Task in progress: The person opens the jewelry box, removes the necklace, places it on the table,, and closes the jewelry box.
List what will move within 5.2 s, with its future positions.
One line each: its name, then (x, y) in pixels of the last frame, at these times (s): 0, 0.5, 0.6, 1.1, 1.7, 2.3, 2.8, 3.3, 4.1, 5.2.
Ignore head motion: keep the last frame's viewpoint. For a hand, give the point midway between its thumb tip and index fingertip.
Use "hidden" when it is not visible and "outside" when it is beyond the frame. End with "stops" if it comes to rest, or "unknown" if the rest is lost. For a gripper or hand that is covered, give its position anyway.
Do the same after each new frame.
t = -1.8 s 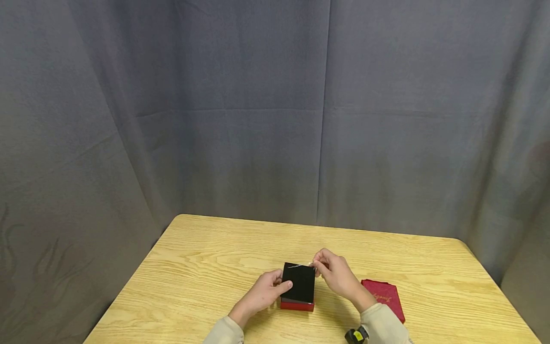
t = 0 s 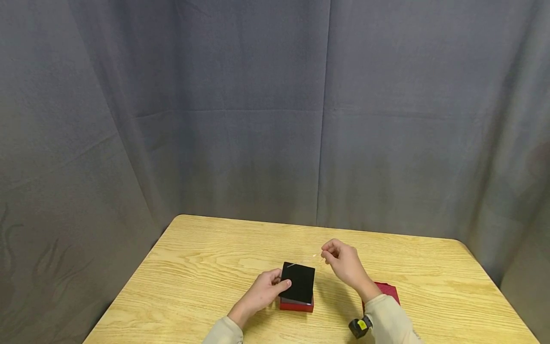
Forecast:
thin chain necklace with pendant: (310, 261) (316, 264) (317, 263) (317, 260) (319, 256) (321, 255) (324, 253) (326, 252) (328, 253) (331, 253)
right hand: (321, 248) (326, 246) (327, 246) (333, 242) (339, 236) (342, 234) (348, 233) (358, 232) (362, 230) (365, 229)

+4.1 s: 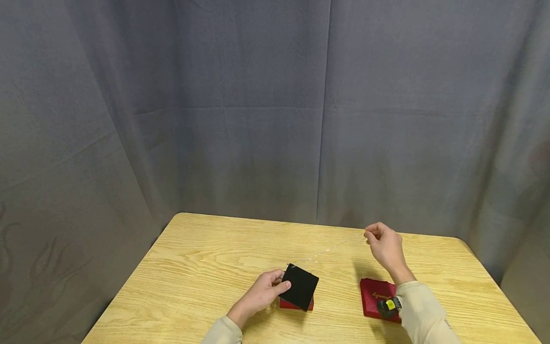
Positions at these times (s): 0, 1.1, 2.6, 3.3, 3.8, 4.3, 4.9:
thin chain necklace with pendant: (328, 251) (331, 251) (368, 256) (371, 249) (366, 254) (364, 255) (363, 258)
right hand: (362, 229) (365, 228) (363, 239) (343, 258) (337, 268) (335, 270) (326, 261)

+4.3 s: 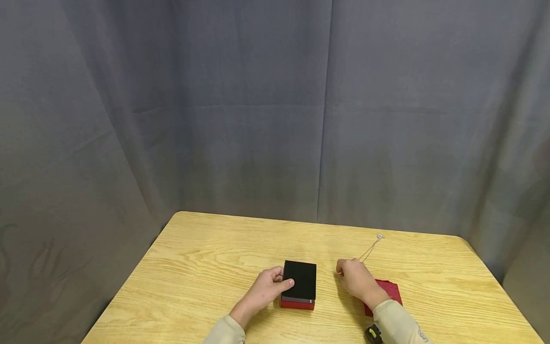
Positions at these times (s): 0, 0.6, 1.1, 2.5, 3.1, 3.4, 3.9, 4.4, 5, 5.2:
right hand: (336, 269) (327, 260) (319, 257) (311, 262) (314, 264) (312, 264) (312, 266) (312, 268) (309, 269) (307, 270)

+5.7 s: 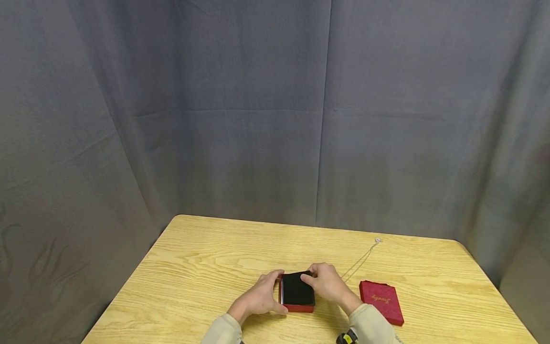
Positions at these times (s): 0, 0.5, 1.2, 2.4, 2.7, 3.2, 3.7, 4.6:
right hand: (305, 273) (302, 273) (300, 273) (300, 275) (300, 278) (300, 279) (300, 282) (299, 285)

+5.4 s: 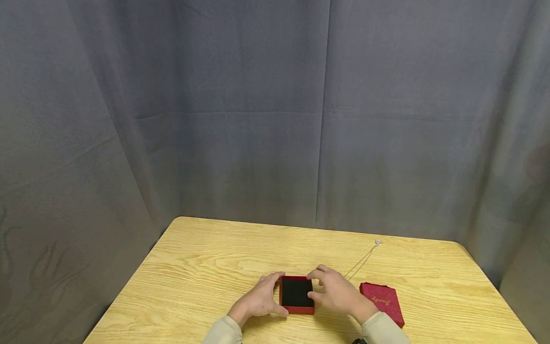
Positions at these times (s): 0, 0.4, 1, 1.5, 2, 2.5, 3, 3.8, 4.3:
red jewelry box lid with gold lettering: (382, 303) (382, 303) (382, 303) (382, 303) (382, 303) (382, 303) (379, 301) (372, 299) (358, 299)
right hand: (307, 280) (319, 278) (336, 278) (351, 280) (360, 286) (365, 291) (373, 298) (367, 295) (354, 291)

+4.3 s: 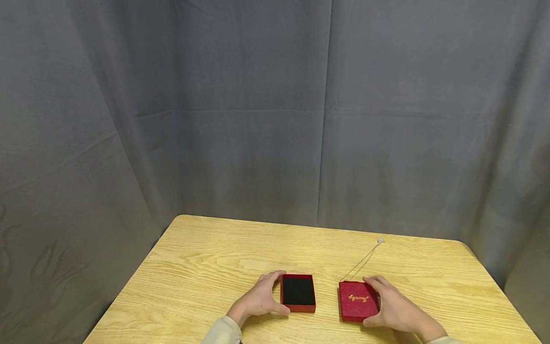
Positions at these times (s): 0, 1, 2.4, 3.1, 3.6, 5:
red jewelry box lid with gold lettering: (358, 300) (332, 290) (308, 288) (302, 288) (298, 288) (296, 288)
right hand: (356, 291) (331, 283) (309, 283) (304, 283) (300, 283) (298, 282)

